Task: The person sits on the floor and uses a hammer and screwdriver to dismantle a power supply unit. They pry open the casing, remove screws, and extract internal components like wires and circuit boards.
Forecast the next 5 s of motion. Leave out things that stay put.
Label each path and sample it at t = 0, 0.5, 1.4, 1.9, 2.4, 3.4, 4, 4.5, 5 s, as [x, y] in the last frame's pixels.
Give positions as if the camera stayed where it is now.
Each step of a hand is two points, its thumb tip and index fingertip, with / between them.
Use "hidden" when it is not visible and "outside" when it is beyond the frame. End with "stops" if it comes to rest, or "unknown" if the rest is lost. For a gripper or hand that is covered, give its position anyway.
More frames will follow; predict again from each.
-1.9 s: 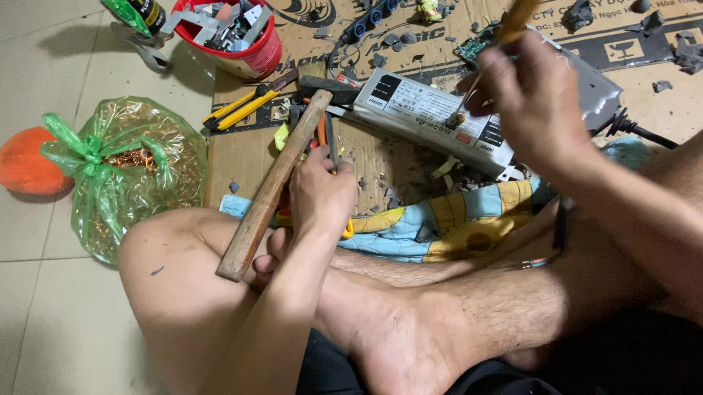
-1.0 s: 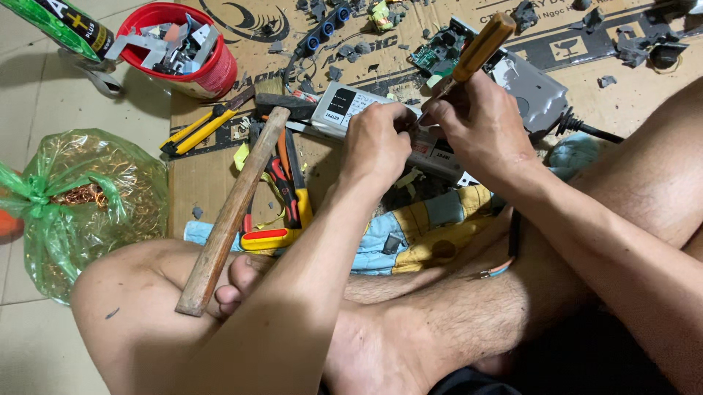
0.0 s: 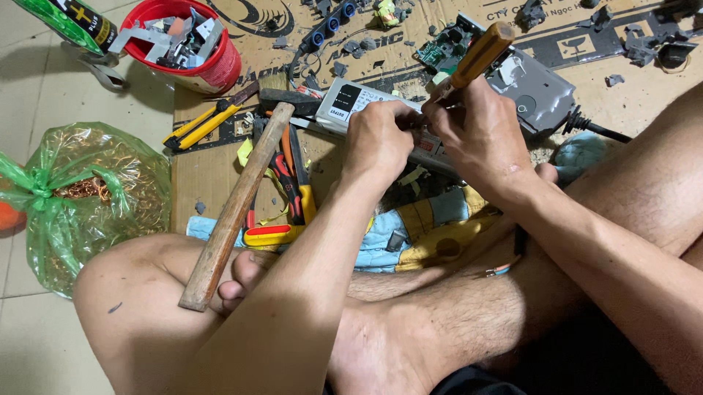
wooden-handled hammer: [245, 190] [245, 190] [255, 164] [326, 103] [354, 47] [383, 42] [312, 135] [302, 165] [303, 162]
amber-handled screwdriver: [460, 79] [456, 79] [427, 87] [420, 86] [431, 72] [420, 64] [474, 81] [425, 121] [414, 138]
left hand: [409, 132]/[422, 119] [411, 129]/[423, 116] [276, 164]/[254, 167] [323, 131]/[335, 176] [374, 87]/[369, 132] [373, 102]/[371, 131] [318, 148]/[306, 165] [366, 122]/[363, 107] [404, 145]/[382, 127]
right hand: [435, 107]/[443, 99] [431, 109]/[445, 96] [419, 118]/[429, 103] [423, 115]/[429, 100] [429, 117]/[426, 88] [426, 112]/[419, 71] [470, 86]/[459, 96] [473, 101]/[473, 97] [430, 127]/[430, 114]

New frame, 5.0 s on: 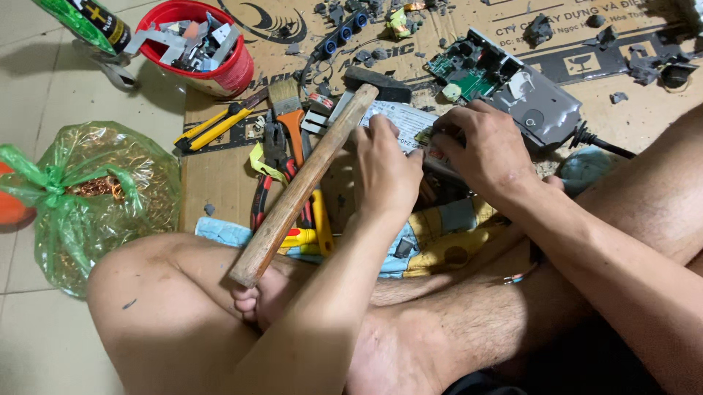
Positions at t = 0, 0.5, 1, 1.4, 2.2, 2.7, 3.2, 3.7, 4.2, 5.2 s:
wooden-handled hammer: [316, 168] [316, 168] [305, 160] [301, 145] [301, 145] [309, 146] [312, 149] [311, 148] [312, 149] [312, 30]
amber-handled screwdriver: [435, 147] [425, 165] [424, 152] [376, 175] stops
yellow and red screwdriver: [310, 236] [310, 236] [310, 236] [331, 226] [386, 201] [482, 50] [474, 58] [464, 63] [463, 71] [448, 70]
left hand: [416, 154]/[395, 136] [403, 160]/[401, 159] [335, 218]/[321, 184] [306, 244]/[306, 213] [372, 203]/[361, 203] [315, 176]/[293, 147] [317, 178]/[294, 154] [316, 178]/[293, 156] [316, 179]/[295, 157] [328, 21]/[300, 84]
right hand: [441, 137]/[441, 124] [439, 159]/[421, 139] [409, 164]/[422, 183] [403, 189]/[405, 179] [402, 207]/[395, 199] [450, 98]/[456, 107] [445, 96]/[445, 97] [439, 101]/[447, 103] [437, 106]/[442, 106] [431, 114]/[439, 117]

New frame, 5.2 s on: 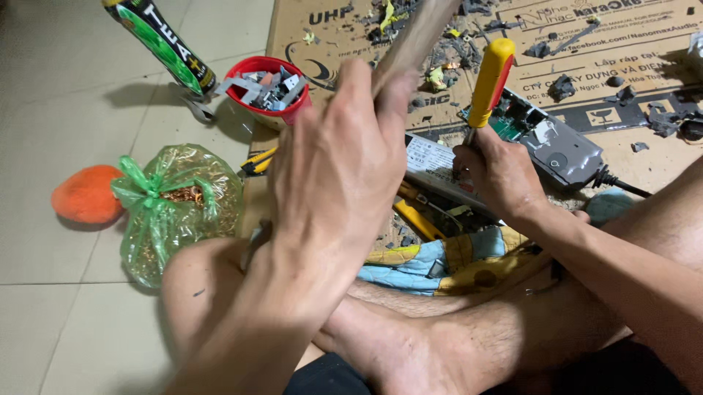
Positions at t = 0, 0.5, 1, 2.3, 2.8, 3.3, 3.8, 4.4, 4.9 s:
wooden-handled hammer: [390, 82] [383, 125] [387, 139] [367, 138] [399, 140] [335, 102] [368, 138] [335, 162] [340, 181]
yellow and red screwdriver: [479, 115] [475, 112] [469, 119] [470, 127] [472, 124] [473, 125] [476, 124] [512, 143] [436, 184]
small copper-wound ring coil: hidden hidden hidden hidden hidden hidden hidden [457, 151] [467, 121]
left hand: [405, 77]/[378, 115] [382, 141]/[360, 162] [392, 152]/[365, 174] [367, 149]/[361, 180] [394, 170]/[372, 179] [363, 100]/[336, 120] [367, 158]/[354, 179] [338, 173]/[328, 172] [449, 178]/[449, 164]
right hand: [463, 150]/[470, 154] [460, 150]/[470, 153] [458, 154]/[468, 155] [460, 157]/[468, 163] [461, 157]/[462, 162] [456, 157]/[465, 163] [462, 155]/[468, 168] [494, 136]/[482, 148] [461, 143]/[453, 140]

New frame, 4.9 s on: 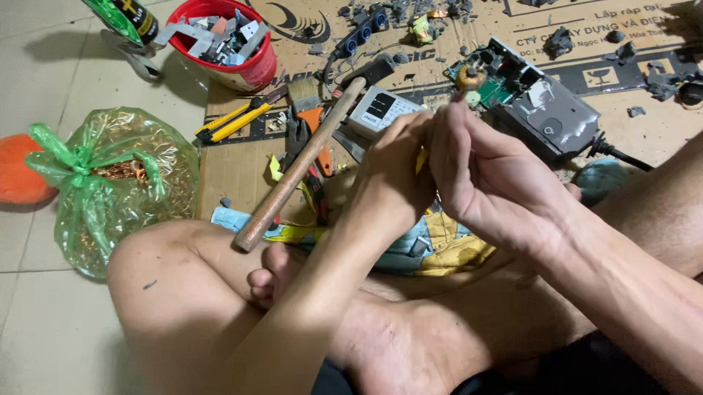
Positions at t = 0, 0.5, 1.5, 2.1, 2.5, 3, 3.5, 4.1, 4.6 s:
yellow and red screwdriver: [426, 156] [421, 189] [422, 203] [418, 197] [424, 198] [422, 197] [417, 189] [421, 181] [431, 185]
small copper-wound ring coil: [470, 77] [475, 122] [468, 146] [454, 150] hidden hidden hidden [459, 130] [463, 140]
left hand: [441, 149]/[441, 131] [421, 193]/[418, 211] [421, 209]/[411, 229] [419, 201]/[408, 223] [426, 194]/[417, 229] [420, 194]/[416, 230] [414, 190]/[408, 232] [416, 183]/[408, 219] [432, 187]/[424, 210]
right hand: [459, 106]/[450, 102] [488, 99]/[476, 126] [470, 133]/[469, 155] [451, 152]/[447, 156] [452, 136]/[465, 173] [452, 132]/[460, 157] [474, 127]/[457, 116] [468, 132]/[457, 123] [469, 130]/[456, 131]

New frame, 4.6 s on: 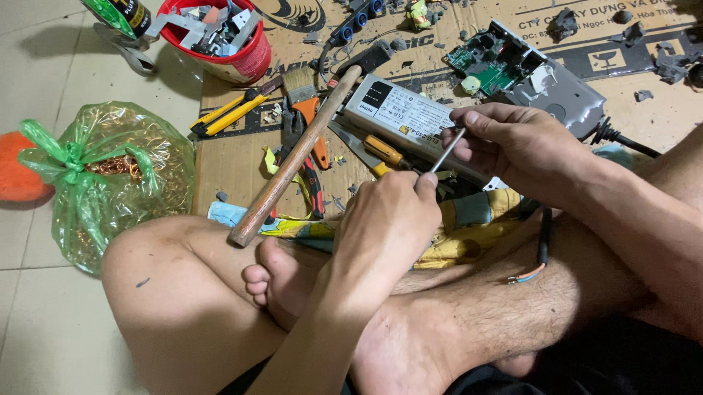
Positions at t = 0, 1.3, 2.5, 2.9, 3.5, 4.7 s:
yellow and red screwdriver: [428, 176] [383, 168] [373, 157] [373, 156] [373, 157] [372, 170]
small copper-wound ring coil: [462, 128] [459, 125] [440, 143] [443, 141] [436, 146] [432, 161]
left hand: [429, 177]/[422, 201] [389, 158]/[399, 174] [427, 143]/[434, 148] [437, 142]/[438, 142] [419, 169]/[416, 141] [427, 162]/[434, 162]
right hand: [469, 118]/[455, 119] [472, 126]/[455, 113] [455, 135]/[443, 138] [456, 137]/[443, 134] [449, 150]/[442, 137] [430, 152]/[427, 154]

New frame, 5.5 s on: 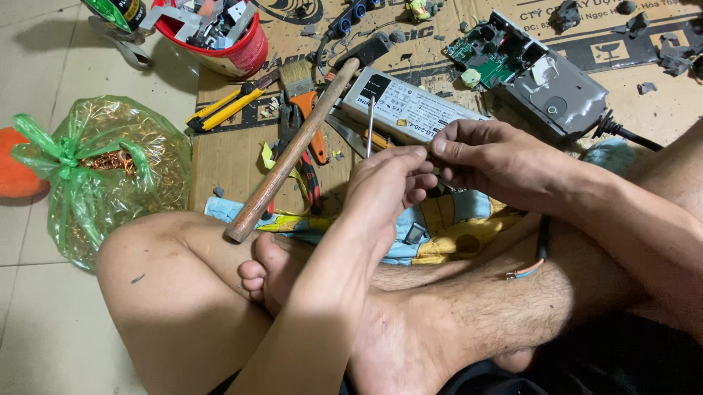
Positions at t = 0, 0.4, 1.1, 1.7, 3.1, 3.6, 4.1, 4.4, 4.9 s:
yellow and red screwdriver: [368, 159] [369, 155] [371, 155] [362, 178] [359, 167] stops
small pale green ring component: [470, 78] [470, 78] [470, 78] [470, 78] [470, 78] [470, 78] [471, 74] [469, 83] [463, 102]
left hand: [421, 152]/[425, 152] [427, 152]/[427, 142] [433, 149]/[431, 144] [353, 141]/[359, 147] [259, 145]/[270, 132] [230, 134]/[224, 123] [111, 149]/[100, 145] [97, 177]/[103, 179] [355, 167]/[322, 133]
right hand: [430, 142]/[432, 155] [436, 139]/[438, 153] [432, 137]/[435, 157] [441, 132]/[437, 154] [438, 130]/[438, 148] [438, 131]/[438, 148] [475, 85]/[466, 68] [473, 83]/[472, 83] [482, 91]/[467, 103]

